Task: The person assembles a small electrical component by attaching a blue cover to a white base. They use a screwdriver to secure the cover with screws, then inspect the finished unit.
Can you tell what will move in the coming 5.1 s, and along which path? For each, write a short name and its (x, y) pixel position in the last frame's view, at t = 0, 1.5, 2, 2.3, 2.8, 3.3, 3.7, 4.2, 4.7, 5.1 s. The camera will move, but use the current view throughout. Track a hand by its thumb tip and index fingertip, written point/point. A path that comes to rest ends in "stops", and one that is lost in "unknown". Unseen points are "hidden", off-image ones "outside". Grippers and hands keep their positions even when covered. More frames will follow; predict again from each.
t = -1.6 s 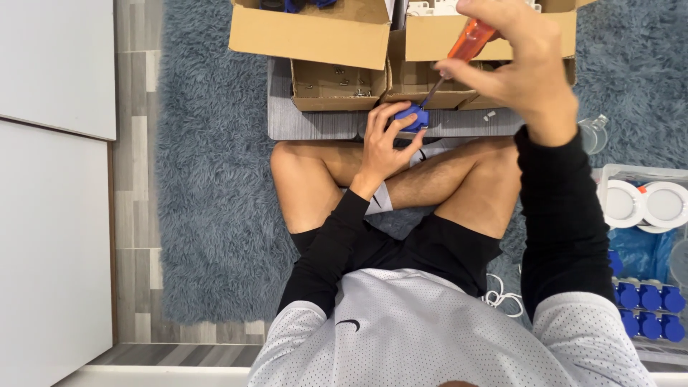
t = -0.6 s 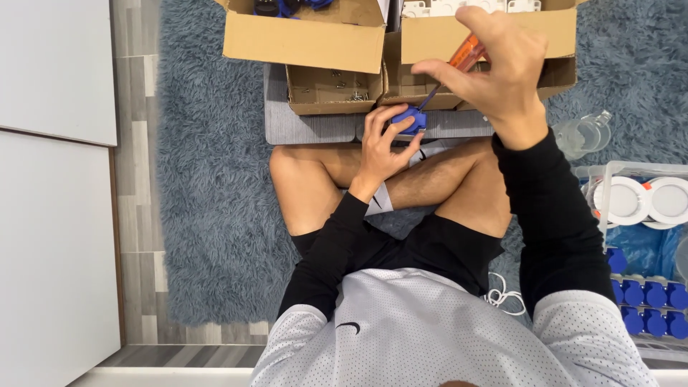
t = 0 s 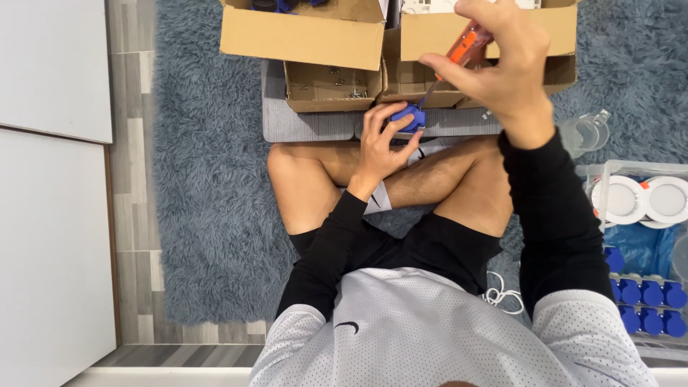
orange-handled screwdriver: (457, 56) (456, 57) (454, 59) (461, 58) (457, 59) (489, 44) (408, 63) (413, 64) (479, 64) (484, 66)
left hand: (418, 132)/(412, 117) (418, 132)/(412, 117) (419, 133)/(414, 118) (419, 133)/(414, 118) (420, 133)/(414, 118) (420, 131)/(413, 116) (422, 132)/(416, 116) (423, 133)/(416, 114) (360, 81)/(354, 62) (358, 77)/(363, 65)
right hand: (424, 54)/(461, 6) (438, 68)/(456, 15) (457, 76)/(453, 14) (438, 60)/(465, 13) (456, 78)/(457, 17) (475, 43)/outside (404, 68)/(420, 37) (409, 71)/(433, 41) (491, 66)/(536, 40) (496, 66)/(537, 44)

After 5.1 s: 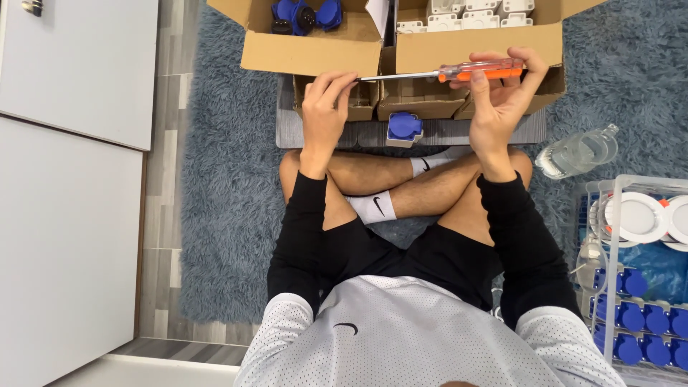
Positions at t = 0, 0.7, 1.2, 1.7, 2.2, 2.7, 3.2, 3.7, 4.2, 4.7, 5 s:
orange-handled screwdriver: (462, 73) (464, 78) (468, 84) (470, 89) (474, 92) (499, 78) (470, 92) (456, 89) (445, 89) (445, 82) (442, 80)
small metal screw: (357, 80) (357, 83) (360, 86) (357, 92) (358, 104) (383, 128) (407, 130) stops
left hand: (352, 86)/(355, 75) (355, 91)/(354, 84) (355, 94)/(356, 83) (353, 102)/(353, 90) (356, 111)/(358, 99) (398, 139)/(392, 112) (415, 137)/(410, 122) stops
right hand: (474, 73)/(510, 52) (478, 80)/(516, 60) (481, 85)/(520, 68) (488, 90)/(529, 73) (488, 96)/(534, 75) (509, 70)/(585, 26) (466, 95)/(504, 52) (439, 92)/(478, 49) (451, 100)/(457, 44) (417, 81)/(445, 34) (444, 95)/(440, 35)

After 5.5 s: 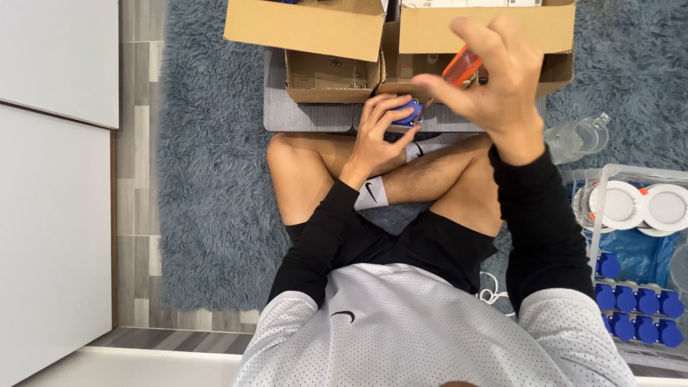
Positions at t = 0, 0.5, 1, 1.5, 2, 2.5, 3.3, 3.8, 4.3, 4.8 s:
orange-handled screwdriver: (457, 72) (454, 73) (450, 74) (453, 75) (453, 82) (453, 82) (451, 80) (439, 97) (464, 80) (395, 71)
right hand: (419, 69)/(454, 22) (432, 80)/(455, 28) (461, 87)/(449, 17) (422, 70)/(447, 31) (460, 100)/(448, 36) (406, 74)/(450, 36) (419, 74)/(442, 33) (434, 108)/(444, 61) (476, 82)/(521, 58) (397, 80)/(414, 52)

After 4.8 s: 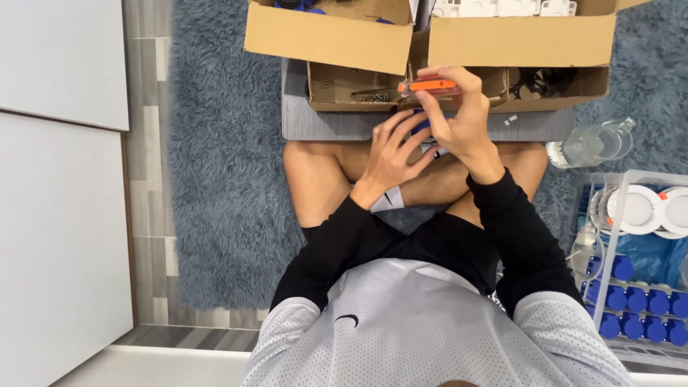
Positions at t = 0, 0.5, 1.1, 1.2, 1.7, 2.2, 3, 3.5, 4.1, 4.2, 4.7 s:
orange-handled screwdriver: (419, 87) (441, 92) (489, 91) (491, 93) (505, 113) (502, 154) (455, 177) (379, 149) (398, 107) (404, 103) (415, 96)
white socket with blue cover: (421, 123) (438, 128) (438, 128) (438, 128) (438, 128) (438, 128) (438, 128) (438, 128) (434, 122) (435, 123) (428, 126)
small metal screw: hidden hidden (373, 84) (373, 86) (372, 106) (379, 144) (402, 157) (422, 168) (430, 132) (431, 133) (429, 139)
left hand: (435, 144)/(431, 126) (369, 100)/(360, 75) (370, 90)/(373, 77) (370, 91)/(371, 78) (366, 113)/(364, 105) (375, 151)/(370, 145) (442, 197)/(447, 171) (390, 155)/(368, 130) (402, 115)/(389, 88) (411, 117)/(397, 83) (412, 94)/(415, 65)
right hand: (420, 94)/(442, 70) (443, 96)/(474, 73) (507, 91)/(548, 81) (509, 91)/(551, 81) (524, 116)/(566, 101) (516, 158)/(559, 151) (436, 187)/(473, 156) (431, 155)/(454, 124) (415, 140)/(438, 115) stops

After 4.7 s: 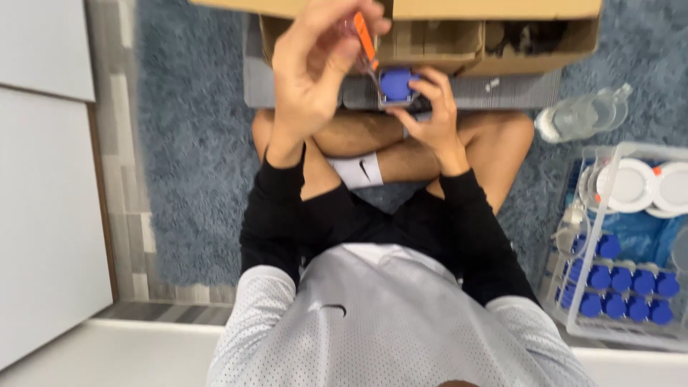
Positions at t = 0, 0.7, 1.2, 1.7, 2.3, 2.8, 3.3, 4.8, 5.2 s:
orange-handled screwdriver: (365, 45) (378, 41) (385, 47) (390, 57) (390, 50) (399, 58) (400, 48) (401, 45) (404, 56)
left hand: (363, 44)/(359, 4) (400, 52)/(399, 5) (396, 50)/(404, 3) (389, 48)/(408, 5) (402, 54)/(412, 10) (400, 52)/(420, 9) (419, 63)/(426, 13) (414, 61)/(426, 16) (408, 54)/(426, 14)

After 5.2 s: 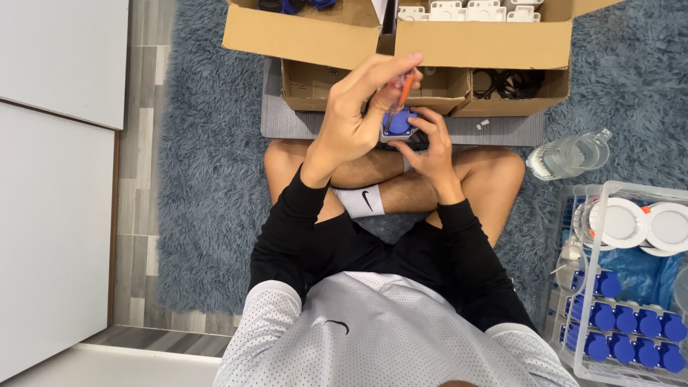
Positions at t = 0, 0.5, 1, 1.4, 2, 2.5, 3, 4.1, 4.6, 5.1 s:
orange-handled screwdriver: (402, 92) (402, 90) (398, 91) (402, 95) (398, 92) (282, 70) (304, 72) (257, 118) (281, 145) (224, 141)
small metal screw: hidden hidden hidden hidden hidden hidden hidden (357, 99) (376, 136) hidden
left hand: (405, 91)/(418, 61) (412, 103)/(420, 68) (414, 106)/(415, 66) (404, 98)/(420, 66) (406, 114)/(409, 68) (302, 72)/(254, 48) (319, 77)/(297, 51) (256, 126)/(176, 116) (285, 156)/(210, 136) (217, 150)/(138, 151)
right hand: (390, 142)/(411, 118) (391, 141)/(412, 117) (392, 141)/(411, 117) (391, 142)/(412, 118) (393, 139)/(411, 117) (392, 140)/(411, 118) (392, 140)/(412, 118) (398, 136)/(411, 117) (385, 139)/(383, 129) (354, 80)/(347, 68)

